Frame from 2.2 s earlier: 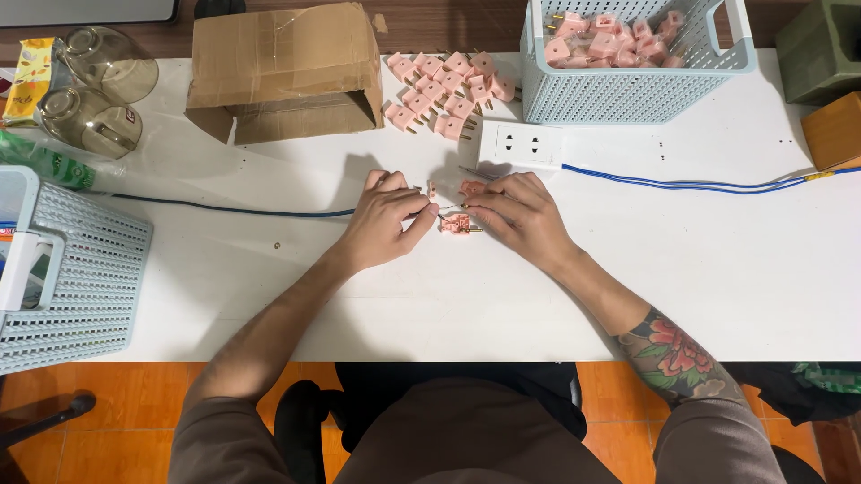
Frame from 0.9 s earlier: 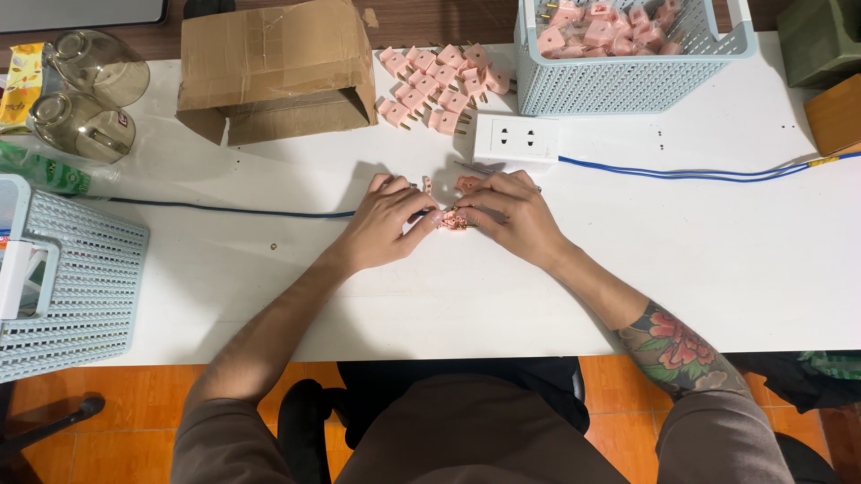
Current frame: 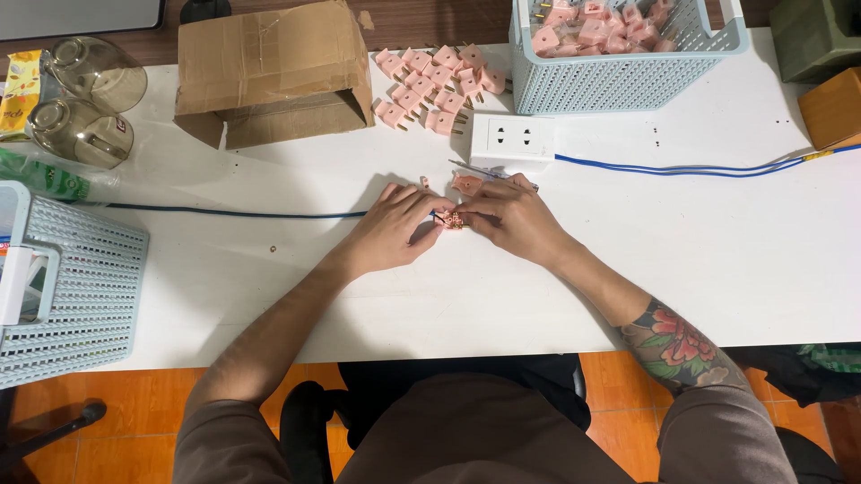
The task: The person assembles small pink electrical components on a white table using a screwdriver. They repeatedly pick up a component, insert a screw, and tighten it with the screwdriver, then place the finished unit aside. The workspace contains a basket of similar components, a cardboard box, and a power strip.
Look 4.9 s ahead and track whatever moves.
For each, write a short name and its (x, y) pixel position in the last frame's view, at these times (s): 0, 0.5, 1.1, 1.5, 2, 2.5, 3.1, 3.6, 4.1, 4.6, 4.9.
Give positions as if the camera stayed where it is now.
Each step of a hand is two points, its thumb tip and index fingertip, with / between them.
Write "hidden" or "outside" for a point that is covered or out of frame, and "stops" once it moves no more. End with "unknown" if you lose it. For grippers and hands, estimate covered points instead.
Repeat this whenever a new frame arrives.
clear-handled screwdriver: (487, 172) (487, 172) (494, 180) (487, 159) (429, 205) (428, 203) (427, 204) (422, 221) (414, 228) (421, 219) (420, 219)
right hand: (461, 219)/(460, 214) (469, 215)/(467, 215) (510, 188)/(514, 177) (509, 163)/(513, 140) (480, 177)/(476, 153) (470, 186)/(466, 164) (463, 194)/(468, 161) (454, 195)/(451, 165) (464, 184)/(446, 162) (454, 195)/(452, 172) (454, 196)/(454, 171)

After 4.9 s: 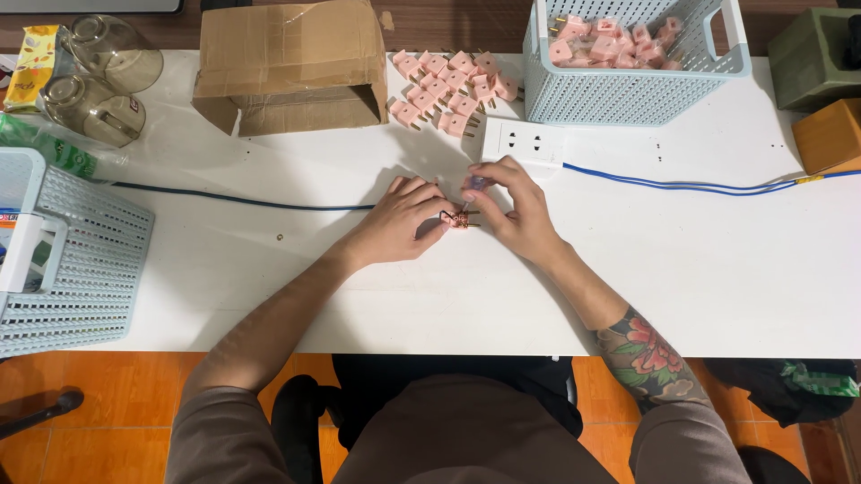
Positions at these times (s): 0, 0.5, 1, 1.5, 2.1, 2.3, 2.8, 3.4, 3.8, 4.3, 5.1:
clear-handled screwdriver: (472, 191) (475, 191) (475, 189) (474, 190) (471, 189) (472, 188) (476, 186) (508, 165) (502, 173) stops
right hand: (468, 194)/(471, 169) (476, 188)/(465, 163) (472, 190)/(465, 167) (468, 195)/(460, 168) (472, 187)/(461, 163) (466, 189)/(463, 168) (466, 189)/(470, 162) (516, 171)/(530, 154) (515, 187)/(512, 177) (478, 226)/(480, 216) (472, 221)/(478, 213)

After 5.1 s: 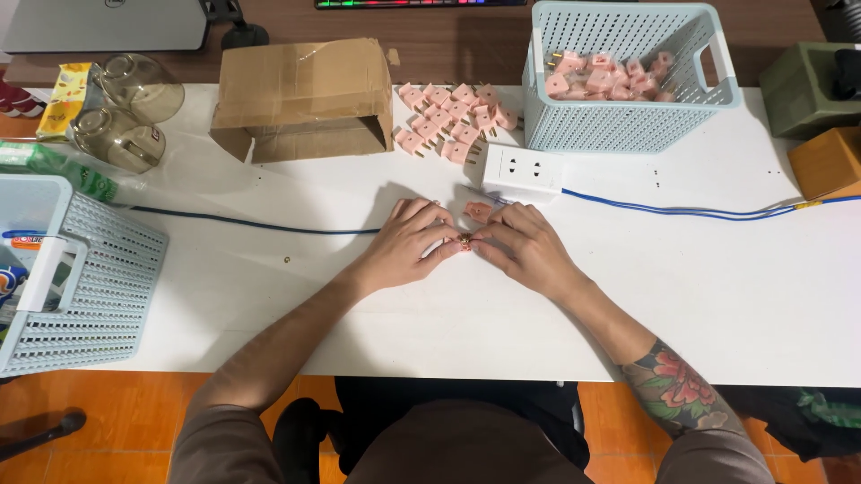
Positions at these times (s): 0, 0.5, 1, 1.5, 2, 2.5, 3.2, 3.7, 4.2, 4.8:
right hand: (472, 245)/(478, 236) (469, 244)/(466, 238) (463, 247)/(460, 238) (461, 247)/(460, 238) (475, 248)/(479, 243) (470, 249)/(473, 243) (464, 246)/(467, 244) (466, 244)/(467, 241) (471, 248)/(470, 246) (473, 252)/(476, 251)

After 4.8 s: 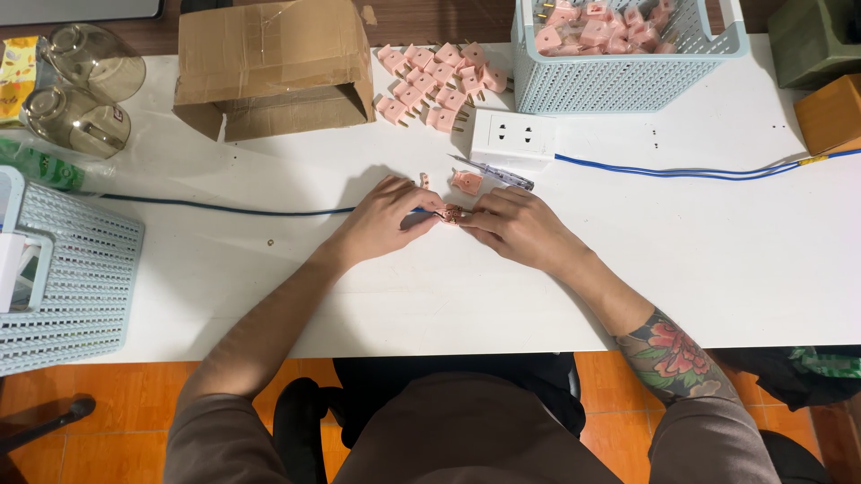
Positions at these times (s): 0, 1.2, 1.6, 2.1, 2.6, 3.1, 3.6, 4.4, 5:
clear-handled screwdriver: (496, 173) (484, 166) (473, 182) (469, 189) (462, 201) (458, 204) (456, 201) (457, 200) (463, 200)
left hand: (438, 217)/(441, 207) (434, 216)/(447, 222) (436, 214)/(447, 221) (435, 213)/(446, 221) (434, 212)/(443, 221) (437, 215)/(441, 225) (434, 215)/(431, 226) stops
right hand: (464, 225)/(466, 224) (486, 157)/(482, 128) (483, 179)/(470, 148) (478, 185)/(457, 162) (458, 205)/(449, 187) (450, 211)/(441, 186) (458, 203)/(442, 180) (451, 208)/(444, 185) (465, 196)/(448, 173)

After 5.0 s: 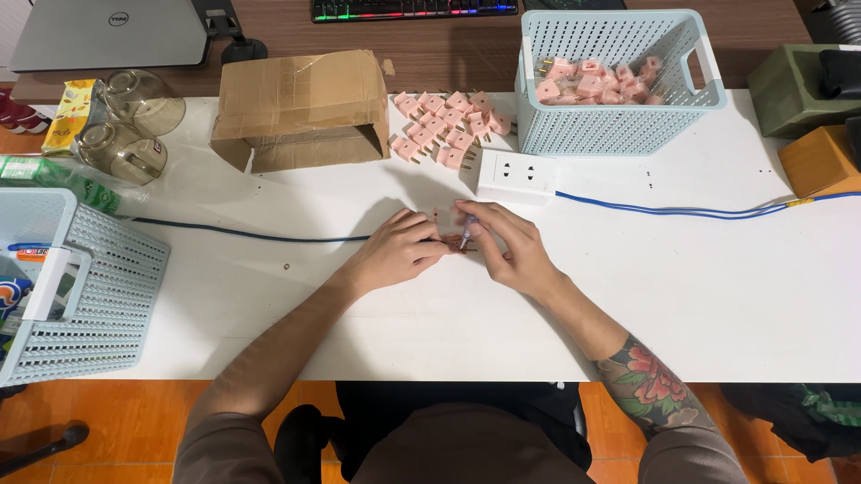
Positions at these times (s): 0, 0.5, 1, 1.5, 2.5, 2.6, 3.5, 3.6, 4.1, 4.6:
clear-handled screwdriver: (468, 230) (467, 230) (462, 231) (466, 229) (502, 206) (502, 206) (474, 218) (474, 218) (473, 221) (464, 225)
small pink cable clamp: (436, 215) (436, 215) (436, 215) (436, 215) (451, 232) (453, 234) (445, 241) (444, 240) (442, 241) hidden
left hand: (443, 244)/(440, 255) (443, 243)/(445, 252) (442, 244)/(440, 253) (444, 246)/(440, 253) (461, 251)/(464, 229) (462, 254)/(462, 230) (464, 258)/(457, 230) (464, 257)/(458, 230) (461, 255)/(453, 235) (462, 256)/(457, 229)
right hand: (470, 226)/(456, 205) (458, 236)/(455, 211) (457, 235)/(448, 214) (456, 236)/(450, 213) (502, 204)/(507, 177) (500, 207)/(506, 179) (478, 221)/(477, 193) (479, 220)/(477, 195) (479, 225)/(480, 199) (467, 227)/(457, 205)

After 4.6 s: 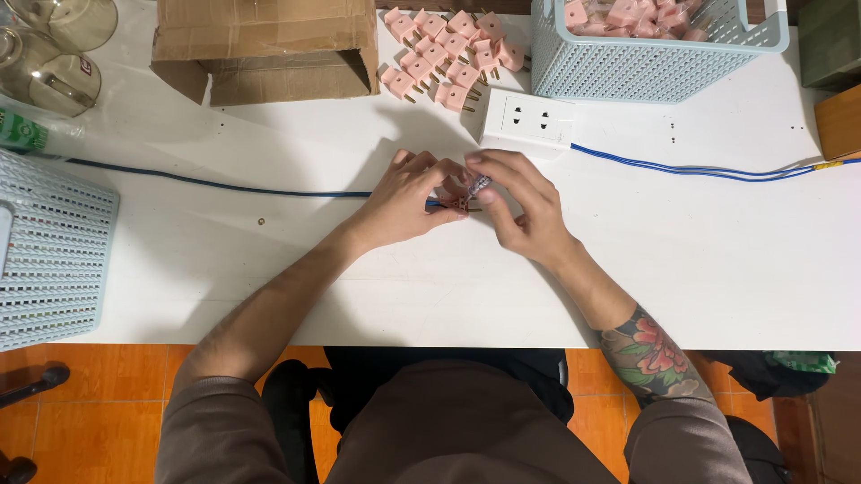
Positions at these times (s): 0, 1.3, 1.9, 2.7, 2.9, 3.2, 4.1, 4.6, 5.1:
pink plug base with metal prongs: (457, 204) (456, 204) (458, 201) (455, 204) (455, 205) (452, 208) (450, 186) stops
pink plug cover: (478, 170) (478, 170) (478, 170) (462, 179) (461, 180) (461, 179) (469, 176) (456, 185) (454, 181)
clear-handled screwdriver: (478, 187) (481, 196) (569, 158) (507, 215) stops
left hand: (465, 215)/(462, 184) (467, 216)/(461, 184) (468, 217)/(465, 180) (454, 188)/(461, 167) (453, 175)/(450, 175) (454, 171)/(451, 182) (441, 201)/(442, 175) (440, 202)/(440, 147) (449, 194)/(446, 155)
right hand: (480, 188)/(469, 162) (467, 194)/(468, 168) (544, 139)/(538, 122) (470, 198)/(473, 168) (460, 202)/(466, 159) (458, 197)/(458, 169) (468, 195)/(469, 167) (457, 197)/(454, 174) (459, 194)/(457, 174)

